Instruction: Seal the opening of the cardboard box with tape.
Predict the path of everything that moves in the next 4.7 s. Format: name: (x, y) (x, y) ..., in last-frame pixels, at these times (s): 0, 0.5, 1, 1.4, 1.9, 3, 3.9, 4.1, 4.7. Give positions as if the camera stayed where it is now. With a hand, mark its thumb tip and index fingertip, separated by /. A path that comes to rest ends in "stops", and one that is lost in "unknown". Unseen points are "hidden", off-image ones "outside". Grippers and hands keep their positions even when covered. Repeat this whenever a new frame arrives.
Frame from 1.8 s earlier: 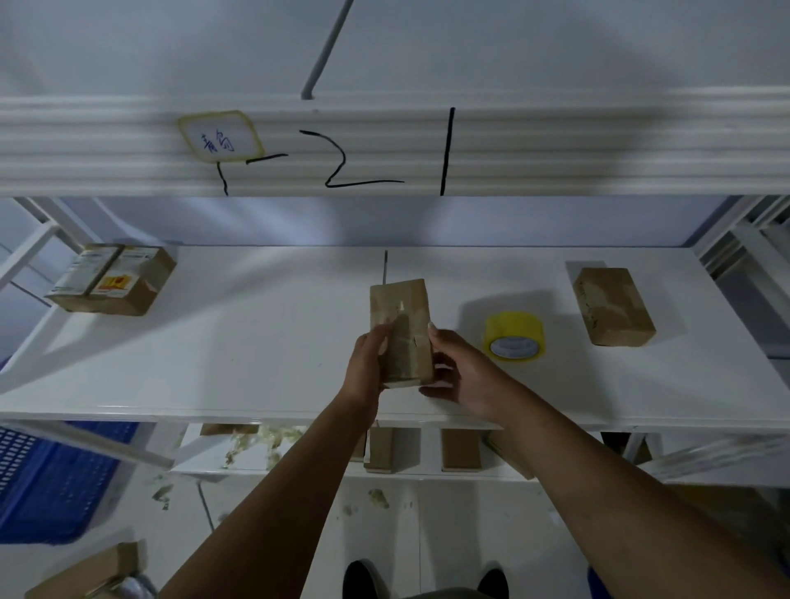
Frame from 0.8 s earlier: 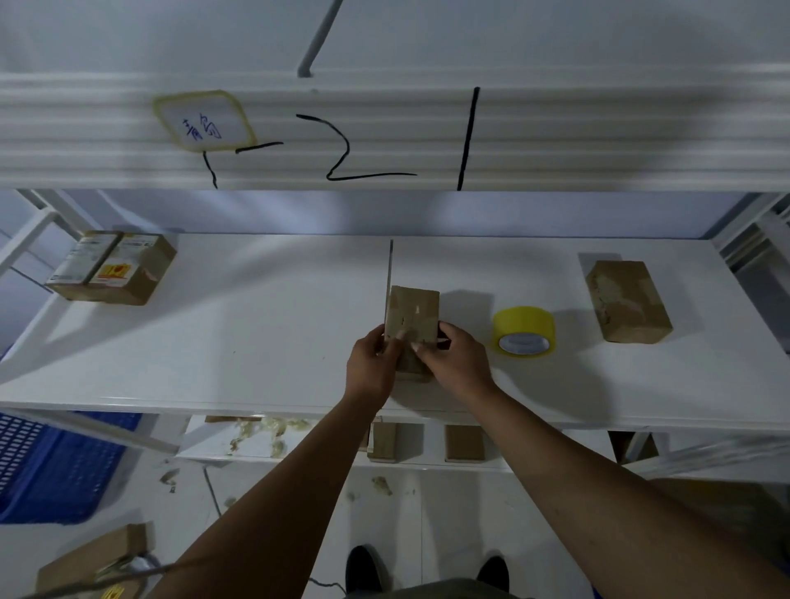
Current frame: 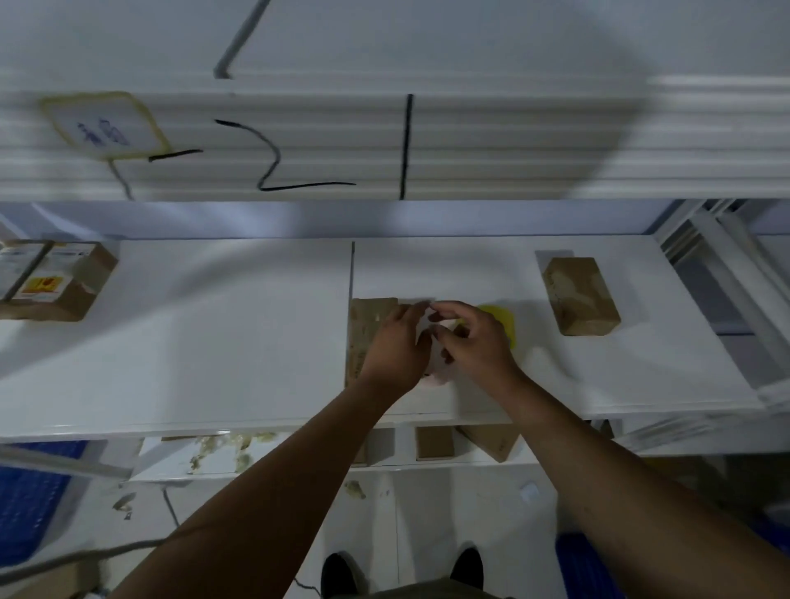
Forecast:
cardboard box with white label and black handwriting: (369, 340) (369, 340) (369, 340) (369, 340) (369, 340) (369, 340) (360, 312) (358, 317) (365, 325)
yellow tape roll: (496, 326) (482, 328) (511, 299) (474, 308) (420, 337) (422, 343) (420, 312) (425, 322) (414, 337)
left hand: (422, 331)/(424, 304) (446, 337)/(442, 330) (447, 305)/(454, 307) (397, 324)/(400, 317) (338, 340)/(336, 327) (338, 341)/(332, 332) (323, 312)/(347, 315) (317, 324)/(345, 328) (334, 339)/(346, 340)
right hand: (440, 328)/(434, 305) (481, 320)/(493, 303) (499, 312)/(515, 293) (462, 302)/(483, 312) (416, 324)/(442, 339) (405, 329)/(427, 331) (420, 287)/(440, 311) (421, 292)/(464, 321) (395, 311)/(432, 338)

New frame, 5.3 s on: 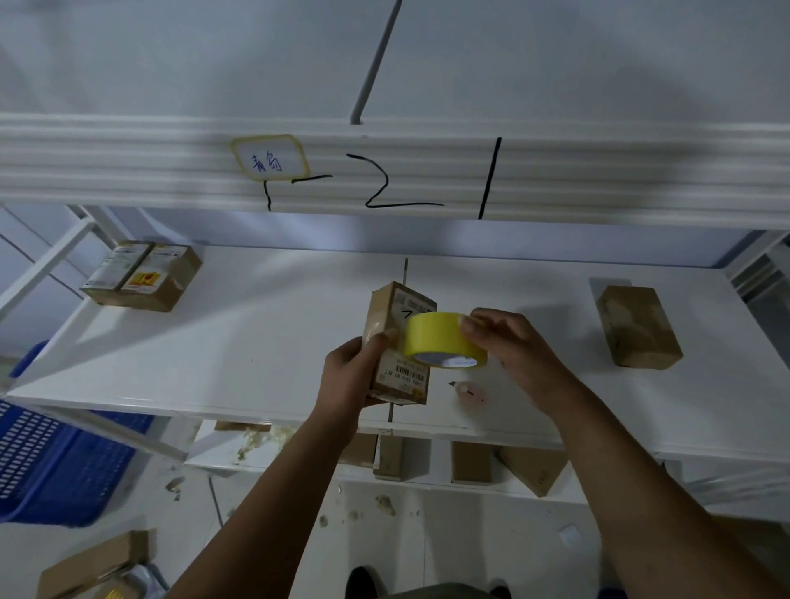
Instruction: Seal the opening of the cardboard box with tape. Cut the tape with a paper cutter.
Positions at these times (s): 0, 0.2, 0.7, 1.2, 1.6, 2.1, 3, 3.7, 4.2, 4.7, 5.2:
cardboard box with white label and black handwriting: (397, 343) (388, 337) (417, 339) (400, 335) (423, 349) (424, 347) (401, 336) (406, 347) (407, 352) stops
yellow tape roll: (444, 340) (481, 349) (476, 361) (460, 343) (496, 377) (488, 362) (532, 355) (518, 352) (494, 354) stops
small pink paper cutter: (469, 394) (469, 394) (469, 394) (469, 394) (469, 394) (469, 394) (469, 394) (469, 394) (469, 394) (462, 392) (441, 348)
left hand: (389, 335)/(396, 348) (369, 329)/(386, 341) (378, 335)/(411, 348) (387, 317)/(411, 327) (393, 331)/(449, 347) (421, 331)/(419, 340) (395, 324)/(395, 341) (405, 333)/(384, 347) (408, 337)/(379, 343) (402, 341)/(381, 343) (399, 344)/(381, 344)
right hand: (457, 319)/(485, 349) (458, 326)/(505, 352) (447, 329)/(481, 360) (473, 314)/(485, 348) (460, 348)/(508, 372) (452, 332)/(502, 362) (483, 339)/(520, 344) (473, 361)/(494, 341) (460, 354)/(463, 353) (463, 392)/(474, 371) (442, 349)/(446, 364)

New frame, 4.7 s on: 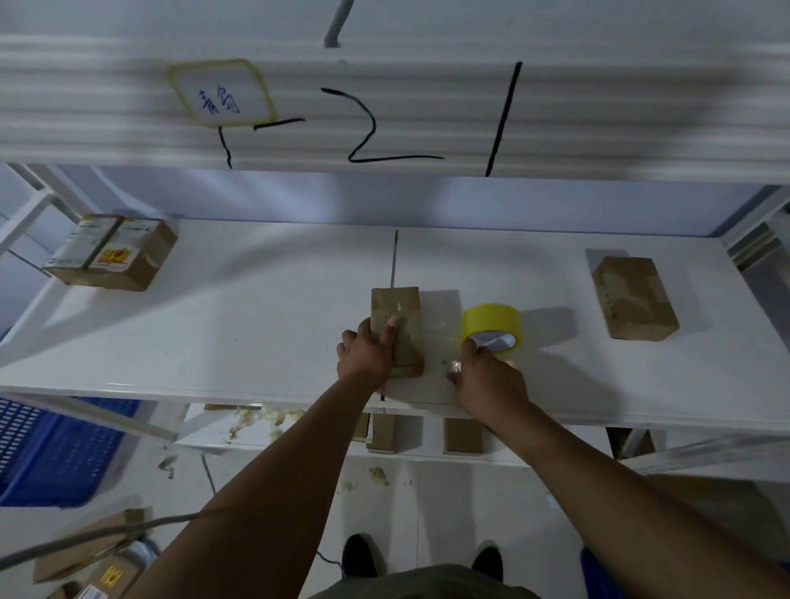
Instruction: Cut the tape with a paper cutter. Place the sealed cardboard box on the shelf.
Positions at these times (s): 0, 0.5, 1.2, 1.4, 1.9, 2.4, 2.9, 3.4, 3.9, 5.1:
cardboard box with white label and black handwriting: (397, 331) (396, 332) (383, 329) (380, 330) (383, 322) (392, 305) (394, 304) (388, 307) (381, 290) (330, 334)
small pink paper cutter: (456, 368) (433, 324) (444, 360) hidden hidden hidden (442, 367) stops
left hand: (394, 318)/(372, 320) (391, 320)/(371, 321) (373, 319)/(356, 315) (375, 322)/(365, 319) (376, 307)/(366, 300) (379, 304)/(384, 291) (378, 285)/(393, 288) (369, 287)/(354, 284) (334, 289)/(387, 291) (301, 332)/(307, 300)
right hand: (457, 369)/(468, 347) (435, 325)/(439, 340) (443, 359)/(458, 354) (431, 344)/(440, 352) (422, 305)/(413, 321) (426, 302)/(405, 311) (397, 297)/(399, 289) (401, 317)/(407, 295) (407, 304)/(402, 292) (318, 366)/(368, 313)

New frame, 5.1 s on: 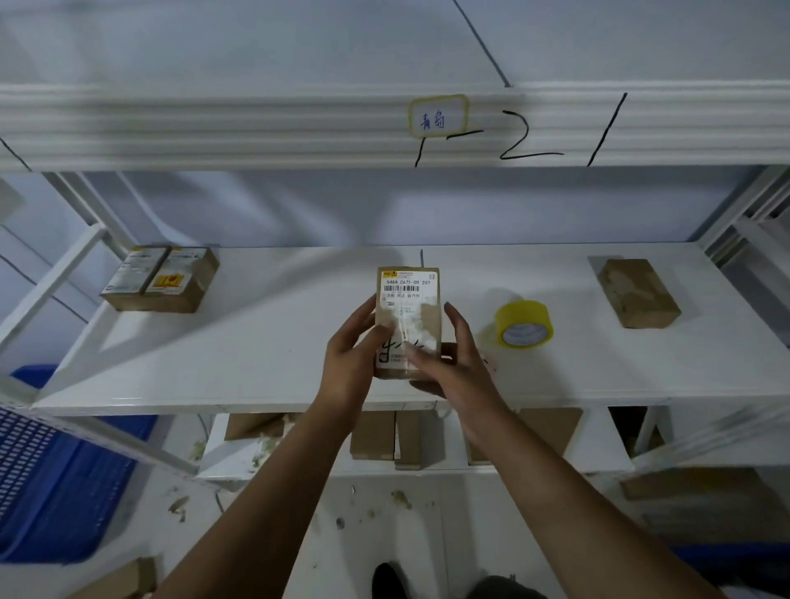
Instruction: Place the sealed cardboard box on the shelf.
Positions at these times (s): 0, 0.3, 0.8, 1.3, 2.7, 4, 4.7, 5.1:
cardboard box with white label and black handwriting: (409, 322) (411, 326) (367, 329) (254, 323) (230, 285) (220, 280) stops
left hand: (385, 322)/(385, 296) (387, 332)/(386, 305) (343, 347)/(341, 316) (204, 333)/(215, 319) (192, 301)/(190, 310) (417, 320)/(425, 325) (526, 328)/(532, 335) (615, 316)/(622, 320)
right hand: (405, 348)/(436, 305) (430, 339)/(437, 305) (389, 340)/(394, 301) (254, 336)/(266, 308) (219, 294)/(233, 296) (455, 325)/(443, 323) (557, 333)/(547, 330) (645, 324)/(639, 312)

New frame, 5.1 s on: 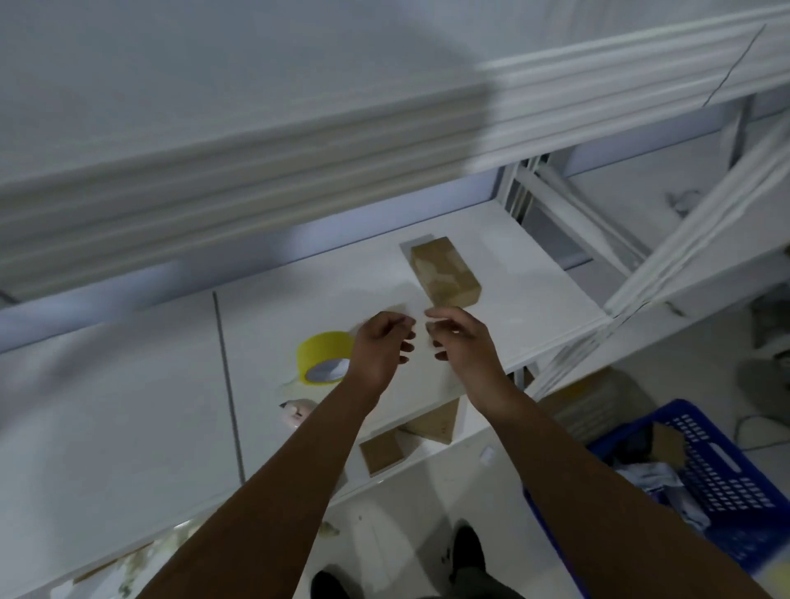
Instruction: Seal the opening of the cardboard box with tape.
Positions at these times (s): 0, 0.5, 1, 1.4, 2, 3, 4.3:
plain brown cardboard box: (444, 273) (446, 272) (423, 288) (347, 332) (226, 405) (203, 410) (203, 410)
left hand: (406, 325)/(412, 327) (439, 286)/(441, 299) (416, 303)/(403, 298) (331, 336)/(332, 329) (204, 409)/(214, 409) (197, 416)/(161, 410) (307, 375)/(310, 352)
right hand: (432, 326)/(425, 314) (462, 282)/(476, 270) (445, 319)/(454, 288) (348, 312)/(353, 302) (210, 392)/(228, 381) (243, 397)/(250, 373) (316, 352)/(330, 333)

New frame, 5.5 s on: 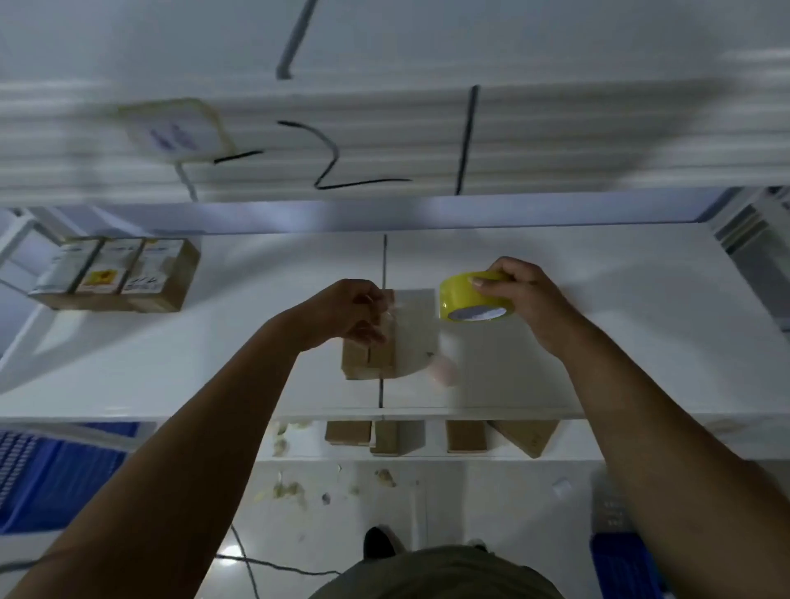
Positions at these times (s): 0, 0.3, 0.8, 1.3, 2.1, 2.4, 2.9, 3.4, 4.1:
plain brown cardboard box: (369, 337) (369, 337) (369, 337) (369, 337) (369, 337) (371, 332) (364, 292) (372, 298) (362, 309)
yellow tape roll: (475, 298) (426, 317) (416, 324) (425, 319) (427, 324) (426, 322) (430, 286) (445, 293) (466, 304)
left hand: (375, 314)/(383, 314) (329, 342)/(338, 332) (328, 345)/(311, 355) (324, 326)/(325, 337) (341, 319)/(346, 324) (341, 321)/(344, 321) (346, 303)/(360, 293) (308, 289)/(345, 292) (339, 300)/(373, 313)
right hand: (473, 284)/(491, 292) (423, 301)/(445, 309) (409, 311)/(434, 319) (416, 304)/(440, 312) (418, 309)/(438, 313) (416, 307)/(430, 310) (426, 269)/(449, 279) (443, 275)/(465, 288) (456, 286)/(484, 307)

